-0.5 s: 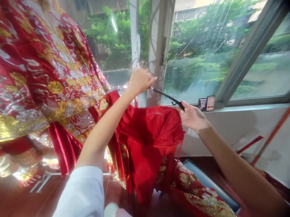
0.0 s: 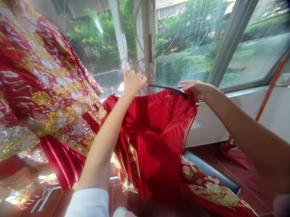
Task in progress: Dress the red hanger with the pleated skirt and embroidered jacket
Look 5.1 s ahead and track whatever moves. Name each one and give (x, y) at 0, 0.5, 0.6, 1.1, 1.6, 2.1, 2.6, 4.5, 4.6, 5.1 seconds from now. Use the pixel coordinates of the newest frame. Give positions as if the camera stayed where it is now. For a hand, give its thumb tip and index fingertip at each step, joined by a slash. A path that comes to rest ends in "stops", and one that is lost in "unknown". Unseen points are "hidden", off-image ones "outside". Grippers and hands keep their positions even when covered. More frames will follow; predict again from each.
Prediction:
red hanger with black arms: (135, 84) (127, 86) (124, 86) (131, 86) stops
red pleated skirt: (146, 143) (145, 139) (139, 138) (139, 138) (141, 139) (141, 136) stops

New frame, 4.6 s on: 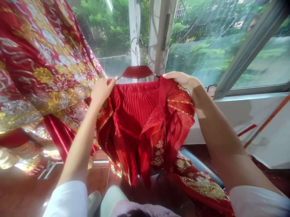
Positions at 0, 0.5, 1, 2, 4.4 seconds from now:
red pleated skirt: (143, 127) (142, 125) (146, 121) stops
left hand: (117, 77)/(111, 87) (119, 79)/(111, 88) (120, 79)/(112, 87) (138, 153)/(138, 154) unknown
right hand: (162, 78)/(162, 82) (173, 97)/(171, 98) (145, 137)/(144, 137) (145, 157)/(144, 157) (138, 122)/(137, 128)

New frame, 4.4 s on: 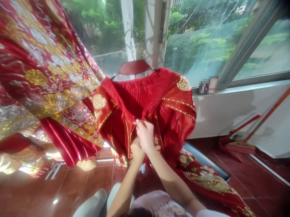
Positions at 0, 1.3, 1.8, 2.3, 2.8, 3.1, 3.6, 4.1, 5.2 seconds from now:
red pleated skirt: (144, 118) (143, 117) (143, 119) (142, 118) (142, 119) (142, 119) (144, 119) (143, 123) (144, 123)
right hand: (137, 120)/(136, 126) (147, 129)/(147, 136) (139, 132)/(140, 133) (141, 132)/(143, 134) (141, 131)/(143, 133) (140, 133)/(143, 135) (140, 131)/(143, 133) (164, 106)/(160, 106) (146, 101)/(148, 104)

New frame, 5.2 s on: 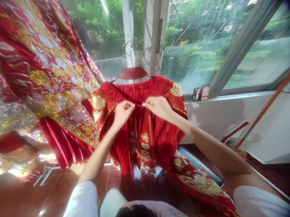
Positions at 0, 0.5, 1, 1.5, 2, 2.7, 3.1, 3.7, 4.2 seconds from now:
left hand: (135, 106)/(134, 107) (122, 103)/(123, 103) (136, 95)/(135, 96) (136, 99)/(137, 99) (129, 102)/(128, 103) (128, 99)/(126, 99) (129, 100)/(126, 99) (107, 87)/(108, 84) (105, 90)/(103, 94)
right hand: (144, 105)/(145, 108) (156, 98)/(156, 101) (140, 92)/(135, 93) (138, 95)/(136, 100) (153, 97)/(150, 97) (144, 95)/(145, 96) (147, 95)/(147, 92) (173, 84)/(169, 83) (172, 82)/(169, 84)

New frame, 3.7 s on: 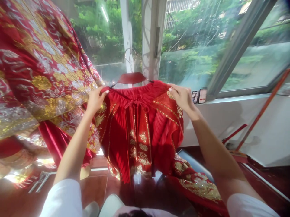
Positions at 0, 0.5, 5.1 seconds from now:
red pleated skirt: (140, 128) (139, 124) (131, 126)
red jacket with gold embroidery: (197, 186) (197, 186) (33, 196)
left hand: (107, 90)/(108, 88) (105, 94)/(103, 98) unknown
right hand: (171, 88)/(167, 87) (170, 86)/(167, 88) (83, 185)/(74, 158)

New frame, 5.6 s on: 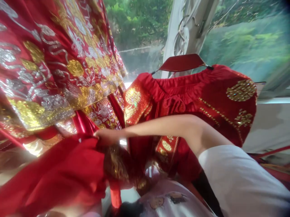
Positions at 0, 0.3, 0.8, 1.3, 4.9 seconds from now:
red jacket with gold embroidery: (72, 172) (97, 124) (112, 106) (132, 111) (137, 102)
right hand: (98, 147)/(96, 147) (103, 78)/(97, 81) (145, 62)/(143, 62) (156, 60)/(149, 61) (216, 48)/(216, 49)

